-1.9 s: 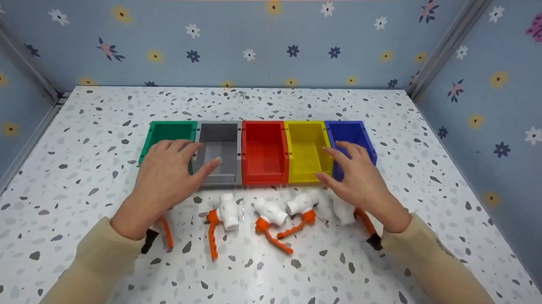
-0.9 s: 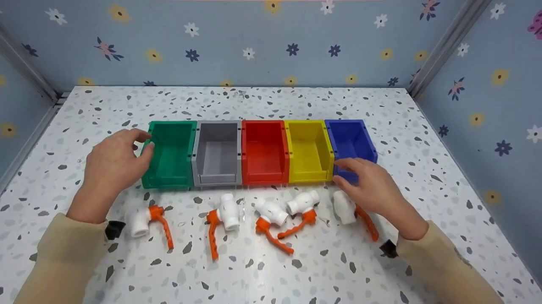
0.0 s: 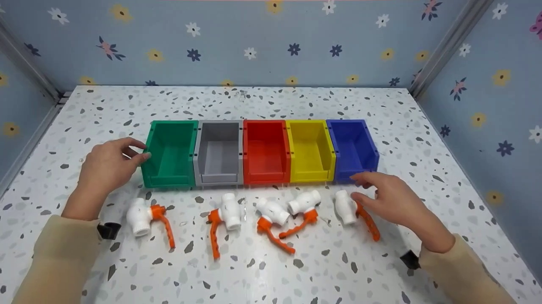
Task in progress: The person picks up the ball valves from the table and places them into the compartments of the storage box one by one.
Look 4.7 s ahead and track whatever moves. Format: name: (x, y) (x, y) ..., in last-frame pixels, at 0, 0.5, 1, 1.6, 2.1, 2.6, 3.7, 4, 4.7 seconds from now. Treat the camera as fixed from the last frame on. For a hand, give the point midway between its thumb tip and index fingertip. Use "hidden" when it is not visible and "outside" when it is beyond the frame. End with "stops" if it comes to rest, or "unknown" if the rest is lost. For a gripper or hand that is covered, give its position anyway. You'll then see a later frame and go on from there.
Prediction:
white ball valve with orange handle: (349, 208) (349, 208) (349, 208) (348, 208) (349, 207) (352, 195) (355, 162) (354, 153) (349, 139)
right hand: (344, 183) (342, 194) (333, 204) (333, 208) (334, 205) (336, 196) (338, 161) (338, 153) (333, 138)

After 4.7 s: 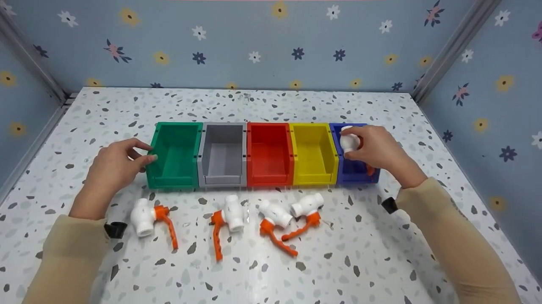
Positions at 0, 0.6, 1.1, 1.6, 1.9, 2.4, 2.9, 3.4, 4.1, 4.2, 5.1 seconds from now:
right hand: (336, 142) (335, 142) (335, 144) (333, 145) (333, 141) (335, 141) (339, 139) (334, 150) (309, 192) (307, 196) (296, 203)

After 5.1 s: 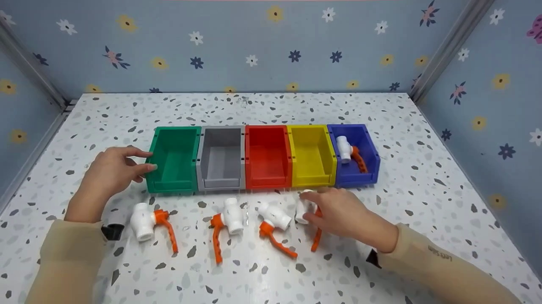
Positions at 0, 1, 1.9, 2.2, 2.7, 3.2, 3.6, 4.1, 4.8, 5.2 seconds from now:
white ball valve with orange handle: (307, 209) (312, 200) (316, 173) (315, 165) (311, 150) (306, 142) (306, 144) (306, 150) stops
right hand: (295, 205) (297, 200) (301, 175) (301, 165) (296, 151) (292, 142) (292, 144) (292, 150) stops

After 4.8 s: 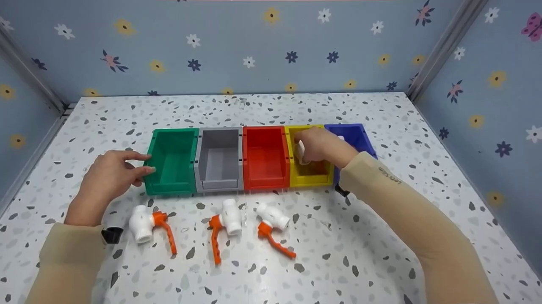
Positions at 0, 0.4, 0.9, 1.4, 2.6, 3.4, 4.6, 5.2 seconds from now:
white ball valve with orange handle: (270, 219) (270, 219) (270, 219) (270, 219) (270, 219) (271, 218) (274, 171) (267, 153)
right hand: (292, 150) (293, 149) (299, 158) (293, 178) (259, 223) (259, 222) (262, 175) (255, 155)

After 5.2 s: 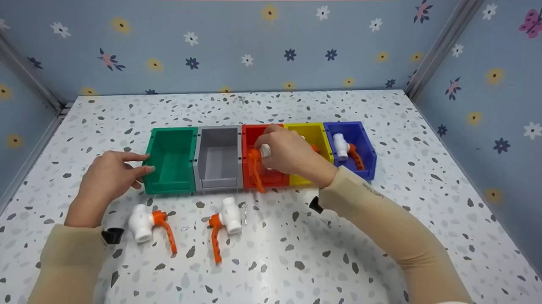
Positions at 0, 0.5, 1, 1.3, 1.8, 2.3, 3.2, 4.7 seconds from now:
right hand: (254, 153) (253, 144) (253, 140) (254, 144) (253, 143) (253, 140) (254, 139) (362, 151)

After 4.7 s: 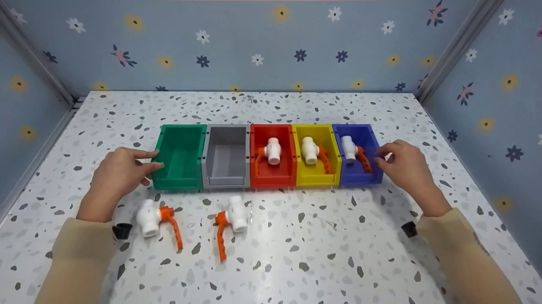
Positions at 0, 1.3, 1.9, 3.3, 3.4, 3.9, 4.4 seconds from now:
white ball valve with orange handle: (234, 215) (234, 215) (234, 215) (235, 215) (236, 215) (233, 208) (232, 187)
left hand: (156, 155) (165, 154) (205, 178) (242, 214) (242, 214) (239, 206) (235, 188)

